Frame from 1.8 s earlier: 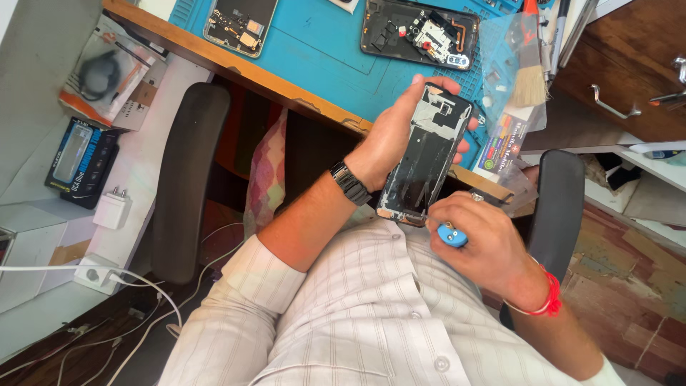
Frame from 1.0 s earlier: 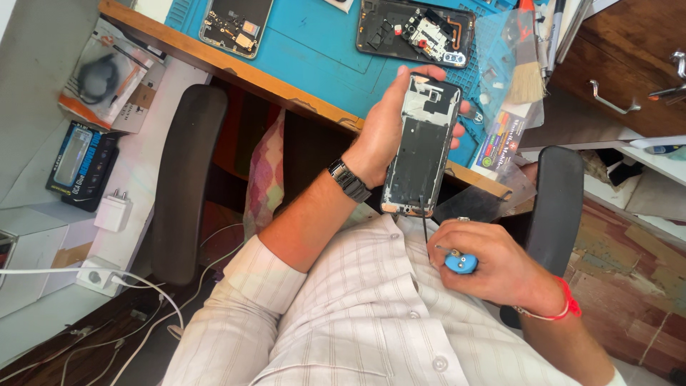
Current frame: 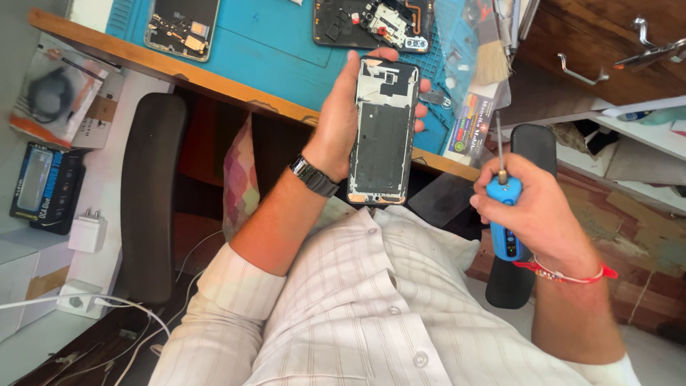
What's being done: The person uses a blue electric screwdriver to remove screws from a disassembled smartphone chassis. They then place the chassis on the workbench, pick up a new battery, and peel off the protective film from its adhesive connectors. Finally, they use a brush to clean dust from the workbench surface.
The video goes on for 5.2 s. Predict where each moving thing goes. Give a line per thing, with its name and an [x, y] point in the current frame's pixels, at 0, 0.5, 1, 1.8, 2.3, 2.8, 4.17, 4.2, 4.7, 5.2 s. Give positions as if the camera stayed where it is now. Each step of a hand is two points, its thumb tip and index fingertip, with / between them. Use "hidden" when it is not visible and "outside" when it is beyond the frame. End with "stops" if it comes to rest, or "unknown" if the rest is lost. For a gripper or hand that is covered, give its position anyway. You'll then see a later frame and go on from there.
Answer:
black smartphone chassis: [383, 132] [385, 132] [396, 162] [397, 166] [398, 166] [377, 131] [398, 162] [397, 157] [390, 143] [391, 145]
blue electric screwdriver: [505, 209] [498, 198] [509, 211] [537, 209] [533, 190] [512, 216] [525, 114] [527, 125] [416, 175] [411, 176]
small clear plastic bag: [442, 199] [442, 199] [448, 173] [455, 170] [460, 159] stops
left hand: [352, 50]/[397, 57] [356, 51]/[402, 60] [397, 82]/[440, 106] [407, 89]/[442, 111] [404, 91]/[437, 111] [329, 52]/[383, 42] [360, 83]/[433, 85] [354, 74]/[429, 77] [353, 79]/[398, 73] [359, 83]/[400, 74]
right hand: [475, 202]/[482, 189] [471, 192]/[478, 179] [496, 188]/[481, 168] [532, 176]/[514, 151] [498, 173]/[516, 147] [514, 190]/[512, 152] [493, 108]/[514, 28] [502, 111]/[522, 33] [407, 186]/[412, 122] [401, 185]/[405, 119]

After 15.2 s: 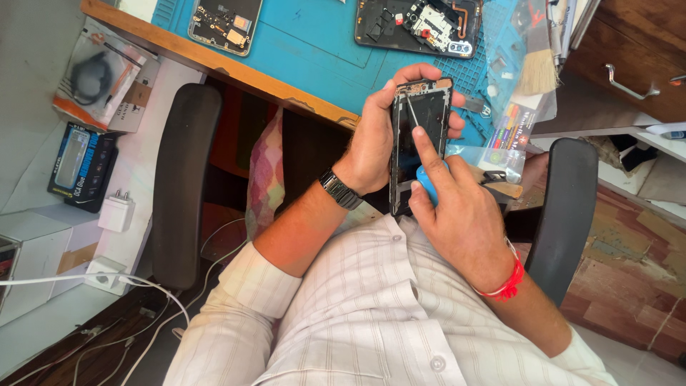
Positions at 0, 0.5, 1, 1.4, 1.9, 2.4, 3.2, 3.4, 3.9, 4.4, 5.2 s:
black smartphone chassis: [419, 147] [420, 147] [420, 147] [419, 148] [420, 147] [420, 147] [418, 146] [419, 147] [407, 157] [398, 159] [401, 160]
blue electric screwdriver: [427, 180] [429, 181] [426, 182] [427, 181] [426, 182] [425, 181] [427, 178] [427, 178] [485, 174] [484, 168] [484, 168]
left hand: [393, 78]/[438, 75] [392, 77]/[437, 74] [391, 77]/[436, 75] [393, 77]/[436, 75] [394, 76]/[437, 74] [395, 77]/[438, 75] [392, 76]/[437, 73] [394, 77]/[438, 75] [412, 72]/[465, 95] [417, 71]/[460, 107] [419, 73]/[460, 106]
right hand: [415, 189]/[419, 129] [416, 190]/[421, 130] [416, 191]/[421, 130] [416, 189]/[420, 129] [414, 190]/[417, 128] [413, 189]/[415, 129] [415, 186]/[425, 123] [416, 187]/[425, 123] [478, 185]/[471, 126] [476, 185]/[461, 127] [476, 185]/[460, 128]

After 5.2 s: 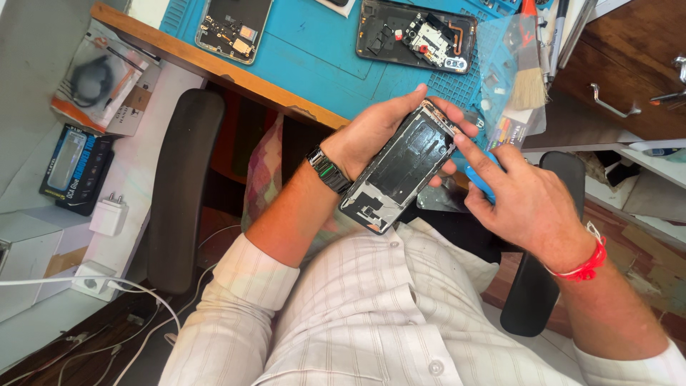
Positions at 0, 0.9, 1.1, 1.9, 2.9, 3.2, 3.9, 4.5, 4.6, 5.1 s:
black smartphone chassis: [401, 167] [401, 167] [401, 167] [401, 167] [402, 168] [402, 169] [412, 166] [429, 167] [430, 169] [343, 89]
blue electric screwdriver: [481, 177] [481, 177] [481, 176] [483, 178] [483, 178] [482, 180] [487, 202] [505, 215] [512, 217] [526, 228]
left hand: [420, 83]/[460, 116] [421, 83]/[461, 118] [421, 83]/[462, 118] [422, 85]/[460, 119] [422, 85]/[460, 120] [422, 85]/[460, 120] [455, 110]/[449, 113] [456, 107]/[456, 112] [459, 108]/[459, 113] [391, 50]/[386, 57]
right hand: [473, 193]/[459, 137] [473, 193]/[460, 136] [473, 194]/[459, 137] [474, 195]/[460, 138] [476, 195]/[462, 138] [475, 194]/[462, 140] [478, 202]/[474, 135] [503, 216]/[488, 153] [516, 217]/[492, 155] [537, 213]/[497, 175]

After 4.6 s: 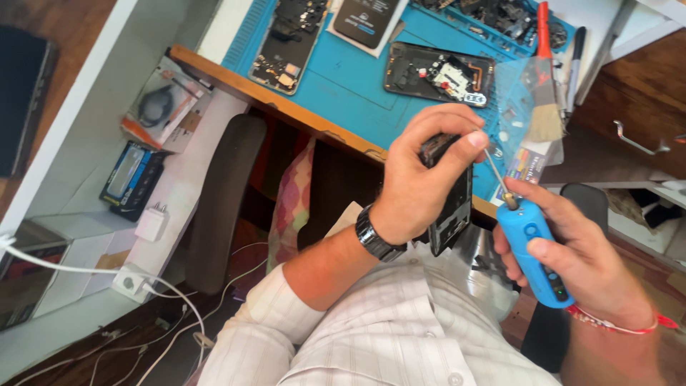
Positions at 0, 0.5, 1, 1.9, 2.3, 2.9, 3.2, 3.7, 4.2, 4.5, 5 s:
black smartphone chassis: [450, 195] [373, 122] [404, 179] [499, 230] [466, 230] [430, 229] [446, 226] [450, 207] [455, 200] [461, 207] [449, 199]
blue electric screwdriver: [532, 247] [549, 261] [539, 242] [612, 264] [661, 270] [652, 238] [664, 232] [569, 235] [530, 223] [521, 216] [611, 226]
small clear plastic bag: [482, 263] [482, 263] [494, 190] outside [669, 233] [655, 188] hidden hidden hidden hidden hidden
left hand: [477, 141]/[478, 146] [415, 91]/[411, 97] [435, 169]/[426, 175] [517, 252]/[520, 233] [520, 213]/[504, 201] [401, 128]/[453, 156] [420, 159]/[483, 184] [419, 144]/[488, 166] [418, 143]/[481, 160] [435, 165]/[476, 161] [402, 145]/[474, 164]
right hand: [536, 246]/[512, 186] [559, 246]/[520, 207] [539, 225]/[528, 189] [655, 281]/[602, 231] outside/[656, 219] [637, 206]/[656, 204] [668, 203]/outside [570, 212]/[570, 182] [491, 211]/[516, 191] [490, 203]/[509, 187] [595, 202]/[620, 200]

